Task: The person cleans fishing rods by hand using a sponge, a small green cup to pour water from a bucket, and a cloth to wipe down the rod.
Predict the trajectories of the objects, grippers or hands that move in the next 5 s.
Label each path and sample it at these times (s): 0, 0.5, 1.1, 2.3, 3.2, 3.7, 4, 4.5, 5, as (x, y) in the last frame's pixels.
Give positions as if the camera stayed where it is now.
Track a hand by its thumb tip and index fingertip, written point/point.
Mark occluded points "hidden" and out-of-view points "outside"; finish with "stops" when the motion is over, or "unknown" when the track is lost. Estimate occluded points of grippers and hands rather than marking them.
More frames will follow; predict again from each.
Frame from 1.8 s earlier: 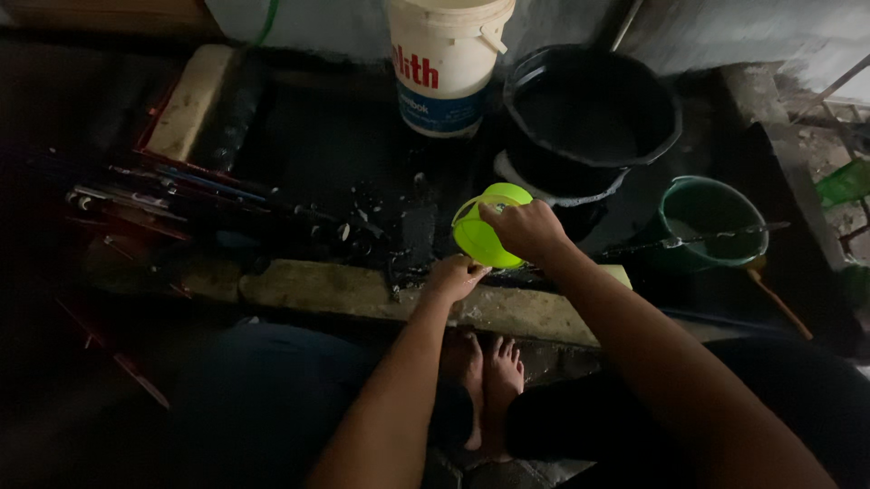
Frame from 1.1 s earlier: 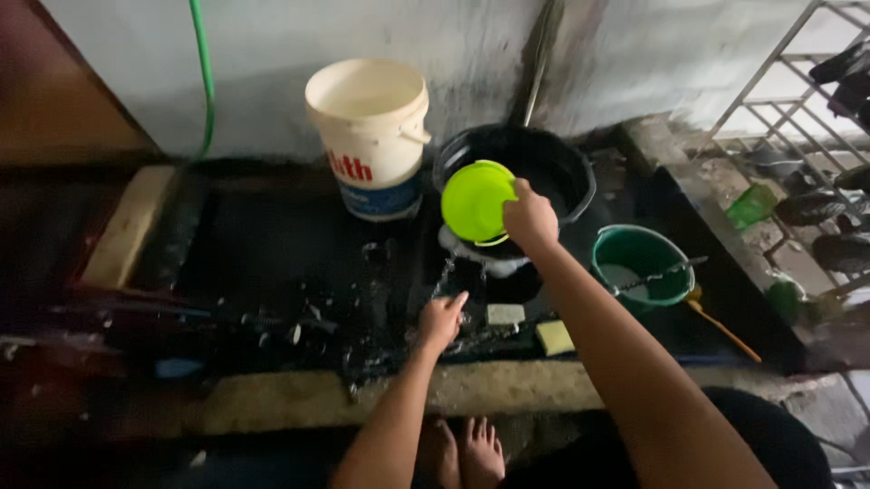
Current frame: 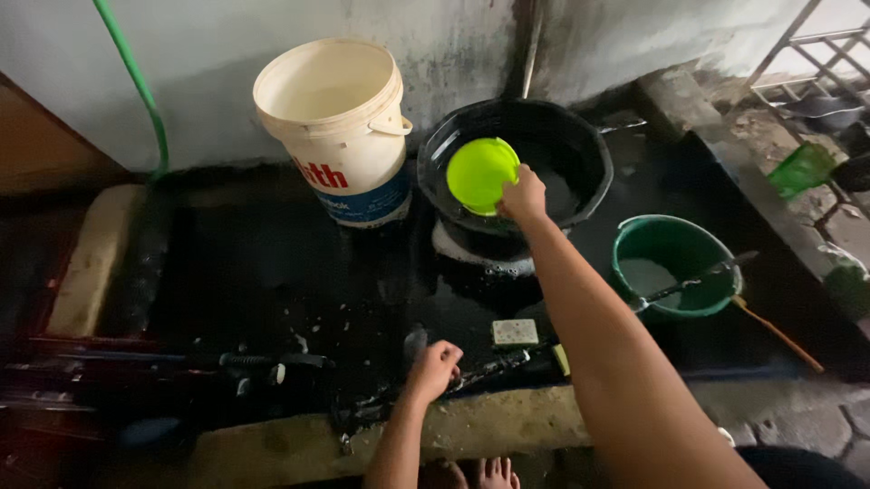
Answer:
small lime-green cup: (483, 175) (419, 278) (423, 315) (404, 337) (463, 304) (473, 311) (489, 327) (487, 342) (465, 353)
black fishing rod: (541, 352) (541, 352) (541, 352) (541, 352) (541, 352) (546, 331) (569, 308) (574, 297) (574, 290)
left hand: (459, 351)/(460, 359) (416, 296)/(383, 287) (412, 323)/(380, 290) (392, 336)/(365, 301) (417, 339)/(422, 323) (425, 382)/(412, 357) (450, 393)/(437, 360) (457, 389)/(439, 362) (452, 375)/(439, 370)
right hand: (512, 184)/(515, 176) (446, 283)/(446, 272) (453, 324)/(443, 320) (436, 356)/(444, 351) (493, 305)/(488, 294) (498, 307)/(500, 299) (533, 369)/(499, 309) (474, 326)/(510, 286) (450, 338)/(487, 297)

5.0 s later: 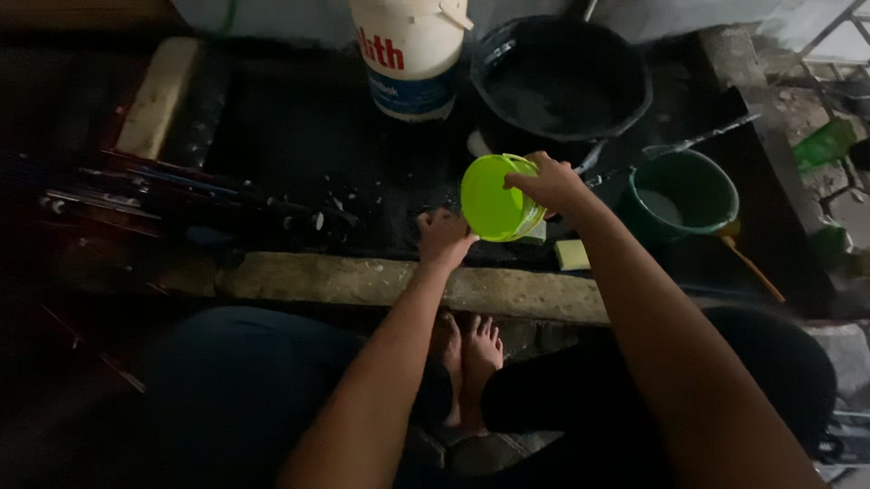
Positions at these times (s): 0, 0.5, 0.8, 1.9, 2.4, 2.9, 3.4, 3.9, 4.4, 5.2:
small lime-green cup: (502, 197) (494, 191) (493, 177) (477, 186) (482, 188) (468, 179) (481, 179) (479, 172) (491, 171) (493, 180)
left hand: (479, 231)/(468, 228) (467, 216)/(465, 208) (449, 211)/(450, 189) (458, 215)/(464, 229) (454, 210)/(455, 211) (458, 242)/(461, 229) (456, 233)/(442, 225) (448, 243)/(435, 216) (434, 250)/(432, 242) (444, 253)/(430, 233)
right hand: (496, 173)/(527, 159) (489, 166)/(523, 154) (494, 152)/(523, 149) (463, 173)/(508, 146) (471, 170)/(514, 147) (456, 193)/(491, 139) (469, 179)/(510, 140) (468, 196)/(499, 136) (484, 185)/(514, 131) (493, 168)/(523, 157)

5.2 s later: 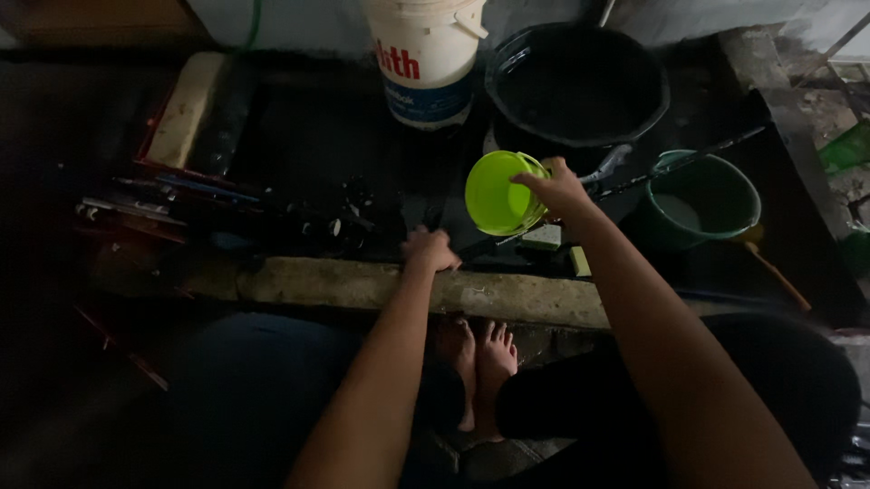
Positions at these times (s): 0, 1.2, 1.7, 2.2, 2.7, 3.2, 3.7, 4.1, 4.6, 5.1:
small lime-green cup: (506, 193) (564, 112) (576, 61) (550, 198) (546, 231) (560, 222) (536, 225) (543, 222) (548, 218) (568, 217)
black fishing rod: (598, 194) (573, 194) (573, 194) (523, 234) (508, 254) (512, 240) (497, 250) (503, 254) (505, 246) (525, 247)
left hand: (458, 265)/(443, 245) (499, 200)/(503, 204) (487, 203)/(487, 209) (507, 248)/(505, 230) (506, 247)/(502, 240) (483, 257)/(481, 249) (499, 250)/(499, 245) (500, 248)/(492, 241) (515, 249)/(507, 243) (534, 247)/(532, 244)
right hand: (506, 181)/(536, 169) (553, 127)/(581, 88) (583, 94)/(602, 52) (581, 238)/(564, 184) (548, 217)/(581, 204) (605, 258)/(577, 213) (565, 252)/(540, 198) (555, 251)/(555, 207) (539, 207)/(571, 190) (562, 209)/(604, 193)

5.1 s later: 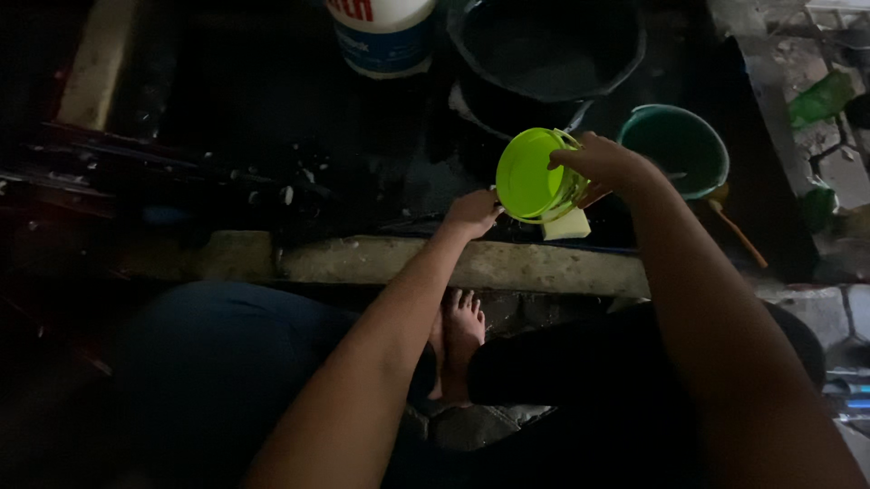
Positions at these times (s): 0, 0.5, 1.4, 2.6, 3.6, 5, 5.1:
small lime-green cup: (538, 175) (573, 170) (624, 150) (659, 143) (707, 142) (552, 161) (529, 164)
black fishing rod: (495, 206) (499, 210) (492, 198) (495, 197) (512, 193) (496, 198) (481, 205)
left hand: (505, 206)/(503, 203) (520, 206)/(516, 207) (561, 184)/(561, 174) (595, 185)/(590, 166) (640, 167)/(632, 158) (495, 209)/(488, 196) (478, 212)/(465, 198)
right hand: (533, 167)/(576, 147) (572, 155)/(610, 138) (632, 130)/(674, 121) (668, 118)/(715, 117) (704, 126)/(760, 135) (552, 150)/(606, 109) (524, 155)/(572, 115)

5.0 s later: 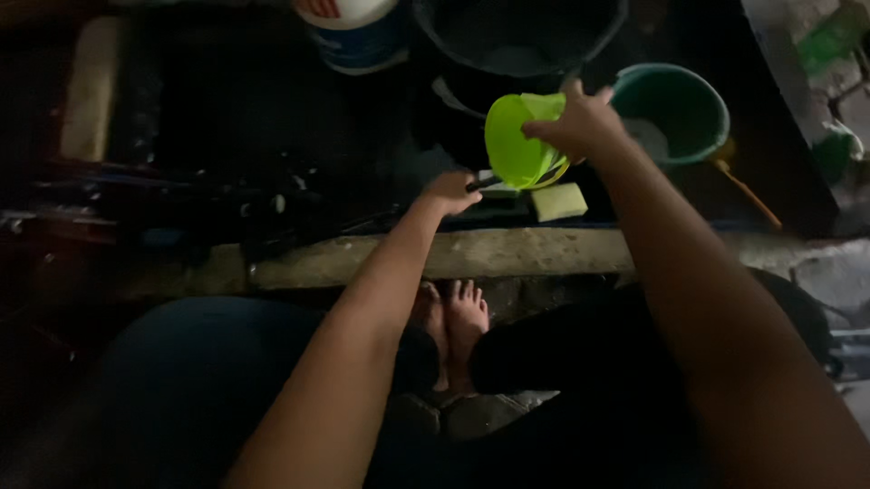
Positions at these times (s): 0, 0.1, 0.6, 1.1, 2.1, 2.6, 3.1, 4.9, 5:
small lime-green cup: (525, 140) (501, 146) (447, 154) (479, 156) (481, 159) (479, 142) (486, 138) (513, 31) (511, 35)
black fishing rod: (478, 183) (462, 192) (426, 201) (464, 221) (464, 211) (440, 220) (450, 202) (496, 143) (494, 140)
left hand: (480, 195)/(473, 181) (463, 199)/(451, 187) (428, 204)/(417, 195) (460, 236)/(453, 218) (454, 221)/(448, 211) (431, 230)/(430, 225) (430, 218)/(426, 221) (450, 189)/(458, 169) (452, 186)/(461, 166)
right hand: (521, 129)/(575, 77) (493, 137)/(540, 89) (432, 145)/(482, 119) (495, 151)/(491, 116) (461, 155)/(506, 104) (468, 130)/(511, 88) (480, 128)/(519, 88) (546, 68)/(537, 51) (524, 59)/(535, 64)

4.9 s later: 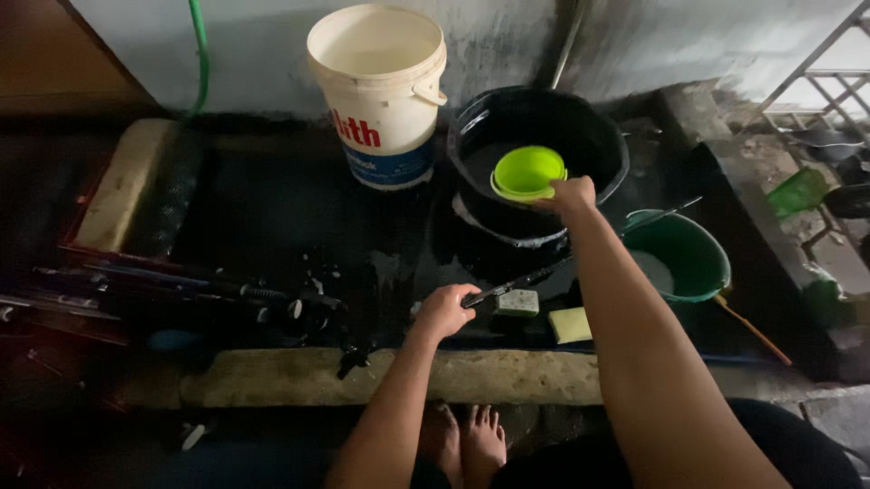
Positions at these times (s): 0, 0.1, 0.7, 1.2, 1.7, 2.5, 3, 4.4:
black fishing rod: (523, 281) (523, 279) (521, 295) (548, 311) (549, 324) (696, 368) stops
off-white cloth: hidden hidden hidden hidden hidden hidden (734, 484) (472, 314)
left hand: (470, 314)/(478, 294) (473, 312)/(480, 292) (465, 319)/(474, 299) (472, 336)/(482, 309) (476, 342)/(486, 313) (627, 274)/(618, 269) (738, 335)/(751, 326) (458, 267)/(481, 274)
right hand: (559, 207)/(550, 191) (541, 199)/(549, 204) (563, 258)/(564, 255) (627, 295)/(629, 288) (557, 315)/(555, 299) (638, 264)/(638, 249) (753, 360)/(758, 353) (473, 305)/(480, 270)

